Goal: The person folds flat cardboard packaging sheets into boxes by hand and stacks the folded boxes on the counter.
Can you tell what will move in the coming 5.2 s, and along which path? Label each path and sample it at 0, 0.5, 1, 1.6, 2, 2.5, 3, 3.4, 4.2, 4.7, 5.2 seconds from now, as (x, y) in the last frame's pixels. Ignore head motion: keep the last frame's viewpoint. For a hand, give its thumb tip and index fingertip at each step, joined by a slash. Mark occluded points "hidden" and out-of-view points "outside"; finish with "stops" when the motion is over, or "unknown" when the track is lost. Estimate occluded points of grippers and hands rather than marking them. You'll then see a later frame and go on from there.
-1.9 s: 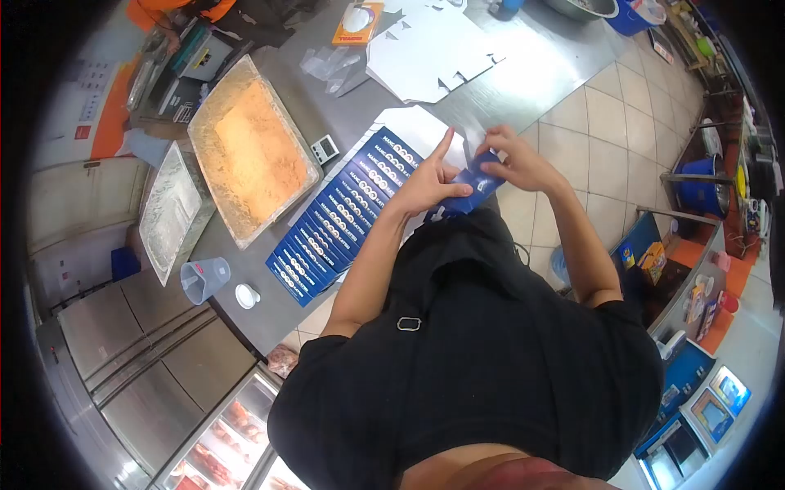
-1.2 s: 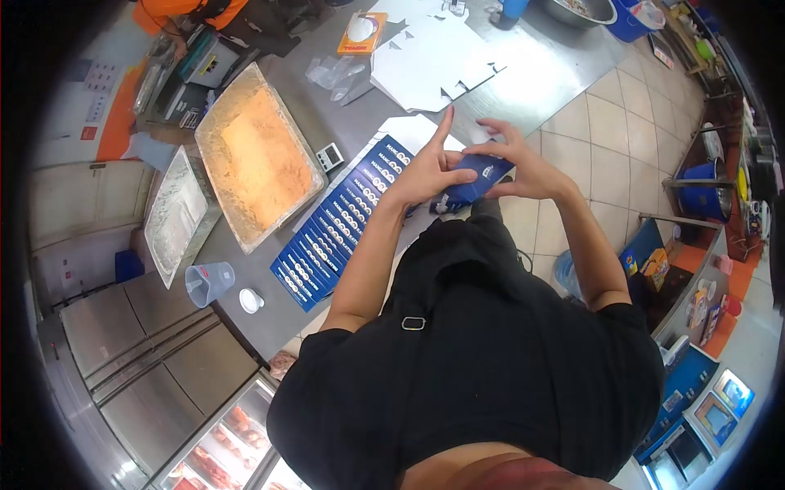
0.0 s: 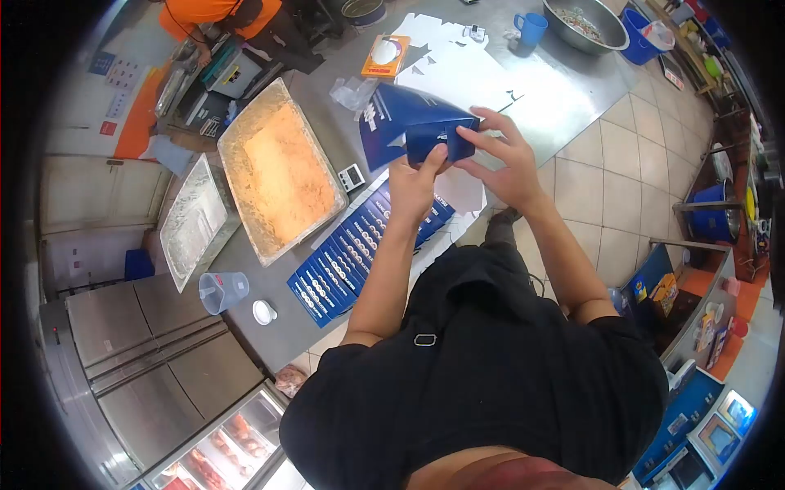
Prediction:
blue and white cardboard box: (420, 130) (455, 147) (458, 155) (470, 150) (468, 145) (456, 162) (444, 170) (443, 172) (443, 175) (442, 173) (447, 193)
left hand: (442, 144)/(439, 133) (468, 164)/(460, 136) (464, 186)/(472, 139) (443, 180)/(450, 169) (448, 152)/(435, 136) (402, 162)/(396, 157) (406, 166)/(402, 162) stops
right hand: (464, 162)/(463, 128) (475, 171)/(482, 146) (492, 169)/(493, 150) (534, 132)/(502, 125) (501, 160)/(497, 136) (466, 181)/(478, 179) (454, 193)/(474, 181) (463, 208)/(465, 186) (464, 209)/(462, 201) (464, 202)/(463, 196) (474, 175)/(466, 170)

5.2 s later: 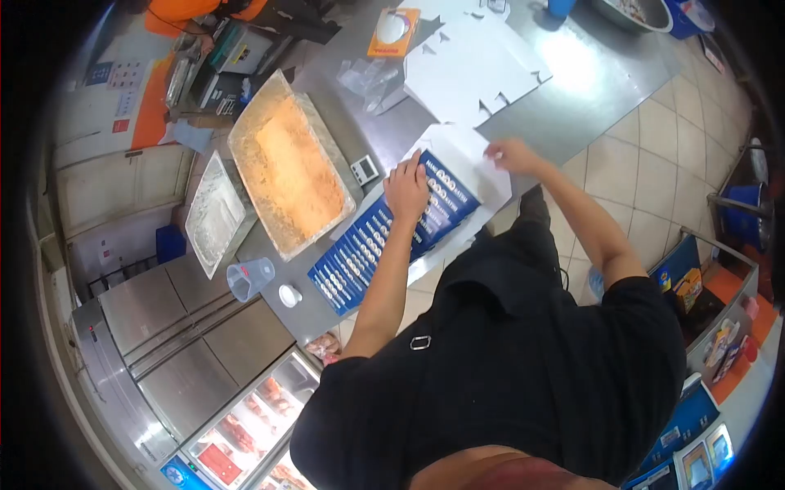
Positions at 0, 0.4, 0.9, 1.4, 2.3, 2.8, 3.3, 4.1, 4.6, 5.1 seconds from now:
blue and white cardboard box: (473, 71) (471, 53) (479, 45) (488, 230) (538, 402) (519, 395) (516, 303) (465, 355) (483, 382) (501, 372)
left hand: (421, 168)/(416, 152) (426, 176)/(419, 161) (431, 156)/(429, 147) (455, 163)/(452, 148) (533, 253)/(540, 221) (524, 270)/(499, 199) (444, 194)/(455, 181) (479, 187)/(462, 158) (501, 197)/(483, 160) (502, 204)/(494, 171)
right hand: (493, 168)/(486, 161) (504, 56)/(521, 46) (501, 46)/(495, 36) (546, 175)/(538, 163) (564, 185)/(551, 183) (545, 233)/(543, 208) (583, 142)/(576, 100) (507, 205)/(507, 174) (511, 211)/(515, 191) (513, 209)/(524, 197)

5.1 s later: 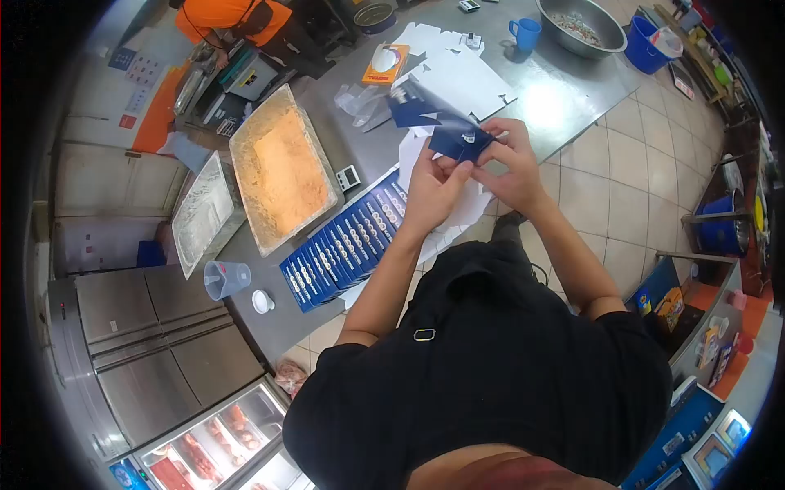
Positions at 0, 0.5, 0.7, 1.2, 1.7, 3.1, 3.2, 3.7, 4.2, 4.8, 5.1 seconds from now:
blue and white cardboard box: (446, 137) (450, 162) (451, 156) (475, 156) (464, 146) (440, 178) stops
left hand: (462, 159)/(455, 136) (454, 178)/(454, 130) (459, 178)/(456, 128) (440, 178)/(448, 163) (439, 153)/(428, 132) (415, 171)/(407, 166) stops
right hand: (473, 169)/(480, 153) (482, 179)/(478, 155) (490, 160)/(489, 138) (536, 144)/(499, 133) (488, 169)/(494, 142) (459, 217)/(461, 212) (461, 220)/(462, 217) (462, 217)/(457, 211) (463, 218)/(457, 212) (468, 216)/(466, 211) (461, 224)/(452, 218)

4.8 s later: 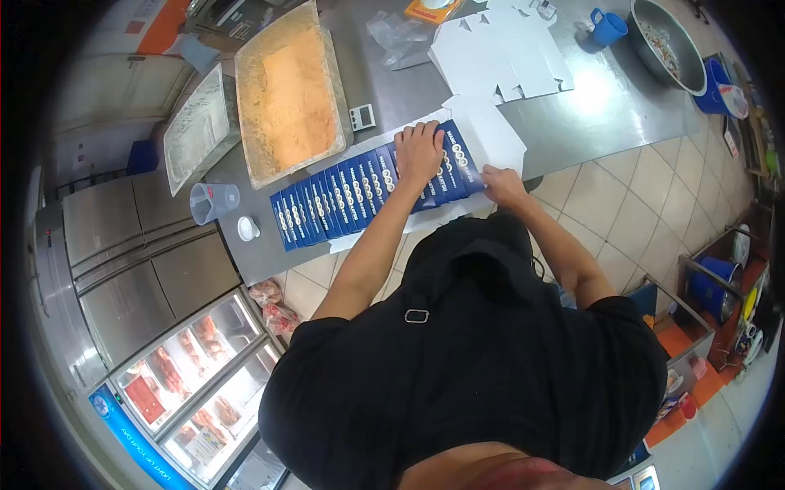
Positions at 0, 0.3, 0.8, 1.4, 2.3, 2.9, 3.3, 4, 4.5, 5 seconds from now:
blue and white cardboard box: (467, 153) (464, 156) (465, 170) stops
blue and white cardboard box: (499, 55) (499, 55) (499, 55) (499, 49) (399, 158) (374, 206) (439, 232) (499, 383) (521, 359) (518, 369)
left hand: (441, 133)/(435, 125) (441, 133)/(435, 124) (438, 133)/(435, 123) (437, 139)/(433, 128) (432, 111)/(439, 98) (469, 140)/(464, 121) (481, 172)/(483, 174) (508, 268)/(516, 233) (504, 280)/(501, 271) (504, 262)/(502, 258)
right hand: (482, 190)/(481, 184) (472, 197)/(465, 189) (492, 154)/(492, 148) (547, 55)/(559, 53) (514, 148)/(511, 125) (479, 175)/(485, 125) (530, 170)/(537, 133) (531, 251)/(519, 230) (534, 271)/(533, 254) (519, 277)/(508, 237)

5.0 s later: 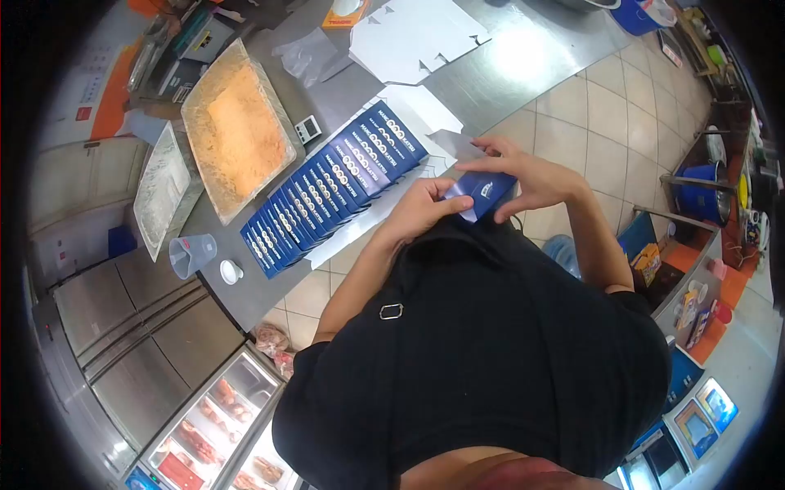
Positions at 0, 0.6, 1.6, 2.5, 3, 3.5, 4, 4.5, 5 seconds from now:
blue and white cardboard box: (478, 191) (427, 106) (377, 94) (397, 121) (395, 126) (446, 92) (456, 93) (422, 116) (423, 120)
left hand: (473, 203)/(473, 204) (308, 164)/(376, 111) (397, 102)/(392, 89) (404, 156)/(410, 126) (404, 151)/(408, 114) (394, 109)/(395, 92) (389, 105)/(366, 85) (383, 122)/(370, 107) (389, 118)/(374, 107)
right hand: (495, 214)/(468, 177) (511, 65)/(491, 55) (424, 120)/(423, 77) (441, 138)/(432, 98) (449, 124)/(434, 87) (501, 91)/(479, 75) (466, 103)/(477, 103) (425, 131)/(435, 137) (436, 156)/(437, 144)

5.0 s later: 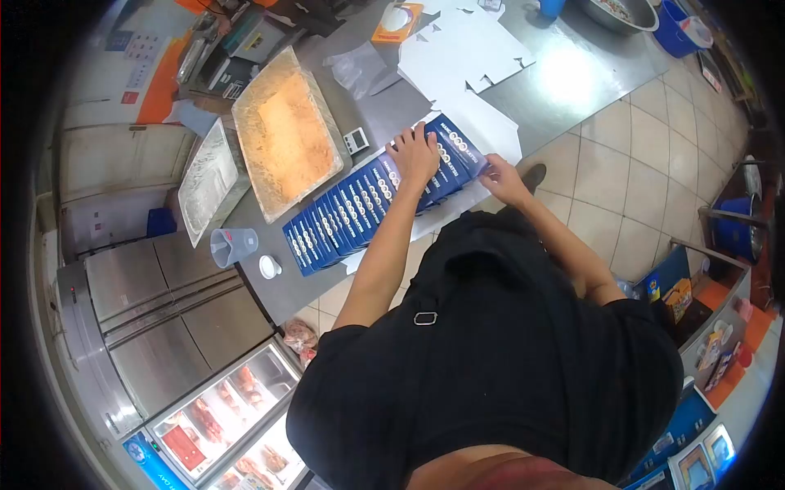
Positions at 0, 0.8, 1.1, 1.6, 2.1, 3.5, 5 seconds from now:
blue and white cardboard box: (462, 53) (462, 53) (462, 53) (462, 53) (462, 53) (429, 51) (410, 114)
left hand: (433, 136)/(419, 124) (437, 138)/(420, 126) (438, 139)/(421, 126) (441, 140)/(424, 128) (439, 141)/(423, 127) (416, 117)/(417, 109) (466, 157)/(455, 137)
right hand: (476, 176)/(478, 165) (481, 180)/(477, 171) (477, 183)/(477, 178) (476, 187)/(471, 181) (467, 137)/(461, 128) (492, 51)/(476, 43) (490, 152)/(482, 117)

